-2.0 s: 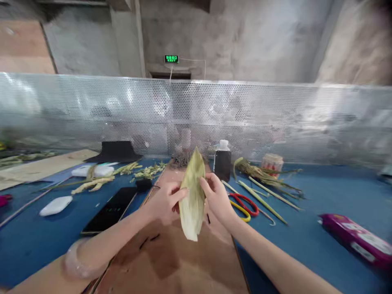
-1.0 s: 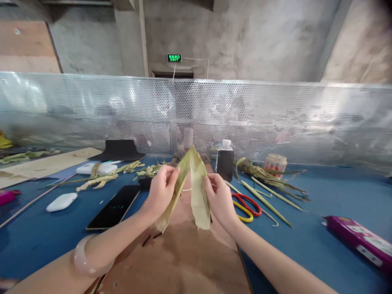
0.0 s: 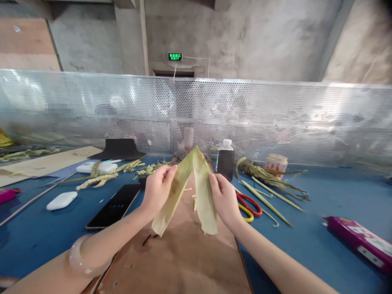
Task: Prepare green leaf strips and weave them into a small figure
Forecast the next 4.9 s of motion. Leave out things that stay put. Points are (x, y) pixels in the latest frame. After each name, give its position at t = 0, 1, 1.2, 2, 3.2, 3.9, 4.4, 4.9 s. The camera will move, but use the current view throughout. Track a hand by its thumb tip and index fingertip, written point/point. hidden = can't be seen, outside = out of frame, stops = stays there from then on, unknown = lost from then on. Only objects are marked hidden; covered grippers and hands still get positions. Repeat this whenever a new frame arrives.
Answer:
pale green husk leaf: (200, 180) (198, 172) (196, 173) (187, 198) (187, 200) (186, 194) (181, 185) (180, 184)
left hand: (176, 168)/(173, 180) (181, 173)/(178, 176) (179, 171)/(179, 177) (183, 175)/(184, 178) (187, 176)/(187, 178) (185, 177)/(186, 175) (178, 171)/(177, 174) (173, 175)/(176, 177)
right hand: (211, 175)/(208, 187) (209, 181)/(202, 174) (211, 183)/(202, 173) (191, 192)/(195, 168) (188, 202)/(194, 172) (186, 201)/(186, 200) (185, 203)/(182, 195) (185, 201)/(180, 190)

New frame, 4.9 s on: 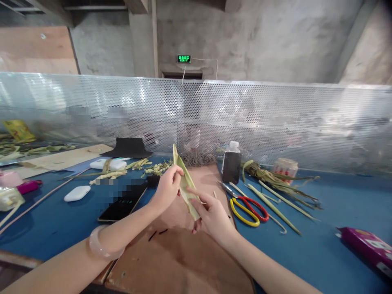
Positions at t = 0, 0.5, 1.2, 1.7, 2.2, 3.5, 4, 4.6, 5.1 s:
pale green husk leaf: (186, 183) (193, 181) (200, 187) (200, 181) (197, 181) (188, 181) (189, 172) (188, 169) (195, 168)
left hand: (180, 174)/(183, 176) (193, 187)/(197, 179) (199, 191)/(199, 186) (195, 183)/(189, 187) (196, 186)/(196, 176) (197, 190)/(195, 190) (200, 182)/(197, 174) (195, 184)/(200, 177) (198, 190)/(205, 182)
right hand: (191, 201)/(186, 189) (192, 206)/(190, 188) (212, 185)/(204, 189) (207, 190)/(209, 175) (210, 189)/(206, 192) (205, 194)/(203, 201) (209, 199)/(199, 186) (203, 198)/(197, 183) (205, 191)/(200, 186)

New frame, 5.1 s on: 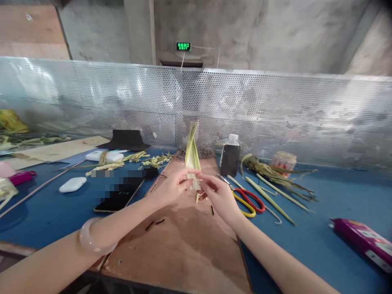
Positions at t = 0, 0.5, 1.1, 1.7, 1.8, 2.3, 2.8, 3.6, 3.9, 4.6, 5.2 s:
pale green husk leaf: (192, 160) (191, 162) (198, 164) (199, 164) (199, 164) (196, 162) (196, 160) (202, 166) (206, 165) (195, 165) (195, 165)
left hand: (195, 181)/(202, 174) (194, 184)/(200, 173) (197, 187)/(200, 166) (198, 188)/(202, 169) (197, 184)/(202, 168) (188, 176)/(191, 162) (195, 179)/(199, 183) (201, 186)/(205, 180) (196, 180)/(196, 180) (196, 184)/(199, 184) (195, 182)/(200, 182)
right hand: (202, 183)/(196, 177) (205, 182)/(200, 176) (200, 186)/(205, 189) (198, 183)/(198, 187) (198, 182)/(199, 186) (207, 178)/(211, 185) (201, 179)/(202, 186) (208, 176)/(208, 183) (210, 176)/(212, 184) (202, 183)/(206, 193) (201, 183)/(204, 187)

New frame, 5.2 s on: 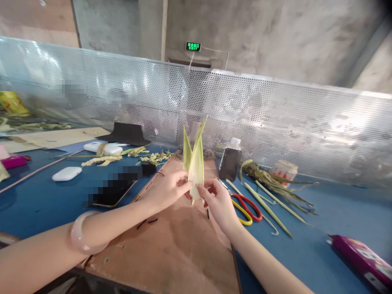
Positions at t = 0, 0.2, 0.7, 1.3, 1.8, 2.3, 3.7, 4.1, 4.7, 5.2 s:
pale green husk leaf: (195, 166) (195, 166) (196, 166) (193, 168) (194, 176) (197, 176) (173, 165) (162, 157) (154, 150) (154, 151)
red and yellow scissors: (242, 207) (242, 207) (242, 207) (242, 207) (242, 207) (242, 207) (242, 207) (233, 205) (235, 199) (224, 196)
left hand: (193, 183)/(198, 184) (192, 183)/(195, 168) (190, 183)/(199, 181) (191, 178)/(197, 176) (197, 181)/(203, 180) (192, 174)/(191, 165) (190, 172)/(191, 169) (180, 161)/(182, 159) (172, 155)/(170, 152) (170, 154)/(169, 151)
right hand: (199, 185)/(201, 189) (198, 186)/(200, 187) (200, 186)/(204, 176) (198, 196)/(191, 184) (204, 188)/(200, 180) (213, 180)/(207, 185) (197, 182)/(193, 188) (222, 189)/(223, 193) (232, 198)/(235, 195) (223, 194)/(228, 193)

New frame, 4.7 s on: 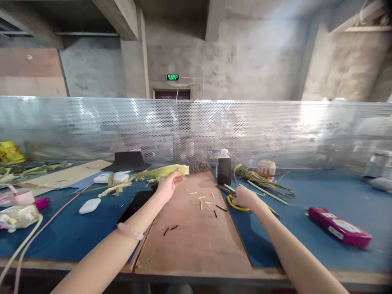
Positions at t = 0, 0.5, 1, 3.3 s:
red and yellow scissors: (235, 198) (226, 197) (196, 191) hidden
left hand: (181, 171)/(179, 170) (180, 171)/(177, 169) (173, 166)/(171, 164) (180, 169)/(178, 164)
right hand: (233, 198)/(235, 195) (225, 196)/(229, 195) (188, 190)/(190, 188) unknown

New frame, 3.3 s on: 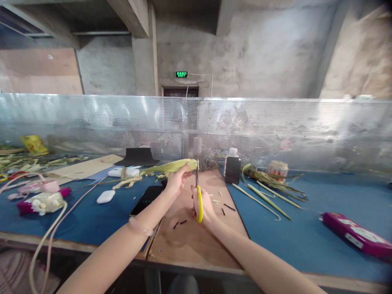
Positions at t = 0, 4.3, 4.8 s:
pale green husk leaf: (175, 167) (188, 193) (204, 178)

